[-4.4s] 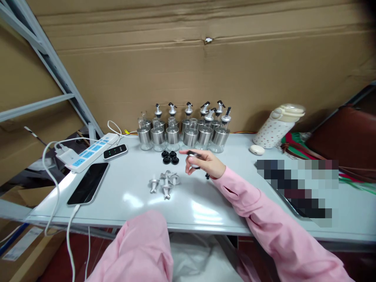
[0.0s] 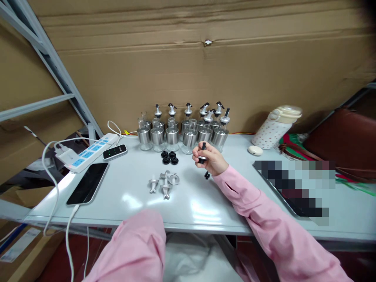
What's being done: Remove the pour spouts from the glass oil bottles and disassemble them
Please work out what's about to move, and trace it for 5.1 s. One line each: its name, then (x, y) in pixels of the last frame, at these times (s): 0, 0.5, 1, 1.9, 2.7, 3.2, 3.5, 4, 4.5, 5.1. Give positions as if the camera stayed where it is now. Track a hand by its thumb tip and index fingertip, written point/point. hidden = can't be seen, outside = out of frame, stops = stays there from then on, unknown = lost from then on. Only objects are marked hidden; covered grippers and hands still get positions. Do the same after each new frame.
silver pour spout body: (203, 155) (199, 147) (208, 155) (214, 147) (215, 158) hidden hidden hidden hidden hidden
black spout lever: (204, 146) (198, 142) (204, 150) hidden (209, 158) (206, 162) (206, 163) (206, 162) (207, 160) (204, 162)
right hand: (196, 153)/(202, 147) (199, 145)/(196, 149) (213, 135)/(206, 156) (202, 146)/(204, 146) (215, 160)/(211, 161) (210, 165)/(205, 164) (208, 166)/(202, 165) (204, 164)/(200, 164) (205, 164)/(203, 163) (200, 165)/(199, 164)

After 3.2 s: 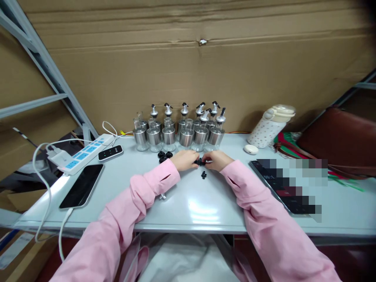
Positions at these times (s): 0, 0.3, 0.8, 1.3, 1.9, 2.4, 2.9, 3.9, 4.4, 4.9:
silver pour spout body: hidden hidden hidden hidden hidden hidden hidden (206, 150) (189, 167) (185, 162)
black spout stopper: hidden hidden hidden hidden hidden hidden hidden hidden (189, 171) (183, 166)
left hand: (197, 167)/(197, 161) (199, 167)/(198, 164) (196, 164)/(196, 164) (191, 164)/(194, 161) (193, 163)/(194, 163) (192, 163)/(193, 165) (190, 164)/(191, 164) (192, 154)/(193, 152) (173, 167)/(173, 163) (171, 182)/(175, 179)
right hand: (207, 165)/(202, 164) (204, 166)/(199, 165) (201, 164)/(197, 164) (202, 164)/(200, 163) (197, 165)/(196, 164) (198, 164)/(195, 164) (199, 163)/(198, 164) (198, 153)/(199, 155) (186, 159)/(186, 161) (189, 155)/(186, 156)

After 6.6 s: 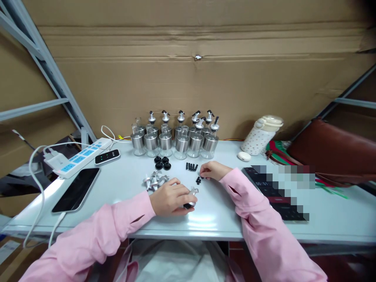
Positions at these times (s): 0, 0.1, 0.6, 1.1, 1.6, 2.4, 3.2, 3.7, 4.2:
silver pour spout body: (192, 198) (191, 198) (186, 187) (180, 177) (183, 173) (176, 170) (155, 152) (157, 149) (158, 154)
black spout stopper: (188, 206) (187, 205) (184, 194) (180, 183) (187, 173) (183, 172) (185, 163) (175, 164) (172, 162)
left hand: (193, 207)/(195, 200) (193, 207)/(194, 200) (189, 197)/(191, 190) (185, 182)/(180, 177) (180, 174)/(176, 173) (175, 164)/(167, 176) (153, 147)/(146, 159) (153, 153)/(155, 152) (155, 154)/(157, 153)
right hand: (201, 176)/(201, 178) (200, 176)/(200, 178) (198, 174)/(198, 178) (181, 186)/(186, 182) (185, 172)/(190, 178) (181, 172)/(181, 177) (189, 166)/(183, 159) (181, 166)/(173, 164) (175, 170)/(170, 164)

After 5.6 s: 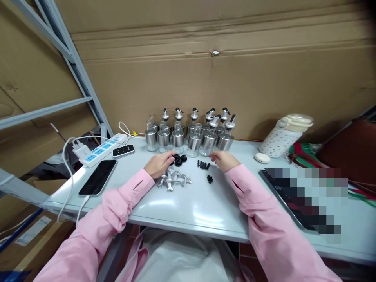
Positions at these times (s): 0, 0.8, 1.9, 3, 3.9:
glass oil bottle with steel sleeve and spout: (208, 141) (208, 141) (208, 140) (189, 185) (188, 188)
left hand: (174, 156)/(177, 154) (175, 158)/(178, 156) (178, 161)/(182, 156) (192, 196)/(192, 172) (194, 203)/(191, 180)
right hand: (217, 160)/(207, 158) (208, 164)/(197, 163) (211, 126)/(217, 119) (188, 164)/(187, 158) (190, 166)/(190, 164)

